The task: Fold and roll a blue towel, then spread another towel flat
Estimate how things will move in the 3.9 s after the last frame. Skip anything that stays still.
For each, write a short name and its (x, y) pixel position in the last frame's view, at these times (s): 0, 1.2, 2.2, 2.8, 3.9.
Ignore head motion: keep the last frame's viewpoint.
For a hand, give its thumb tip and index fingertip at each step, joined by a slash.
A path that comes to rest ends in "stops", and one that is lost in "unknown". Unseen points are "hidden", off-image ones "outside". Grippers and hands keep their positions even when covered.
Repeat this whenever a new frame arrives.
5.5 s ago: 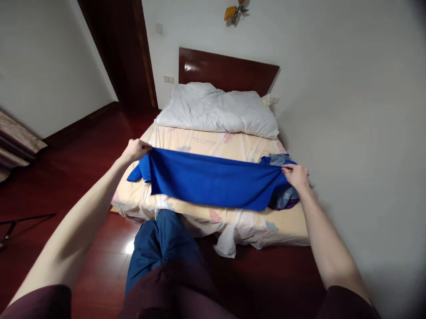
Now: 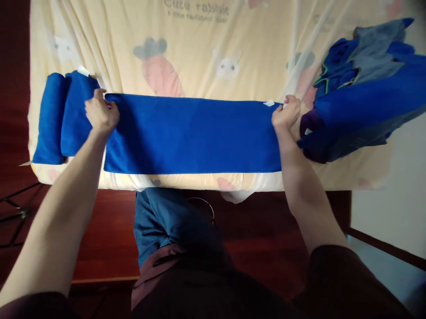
long blue towel: (194, 135) (196, 137) (194, 144) stops
left hand: (117, 100)/(107, 91) (151, 125)/(138, 109) (116, 175)/(98, 164) (187, 230)/(193, 223) (186, 232)/(194, 225)
right hand: (282, 102)/(284, 96) (254, 116)/(268, 103) (275, 160)/(286, 151) (190, 223)/(183, 212) (191, 223)/(188, 210)

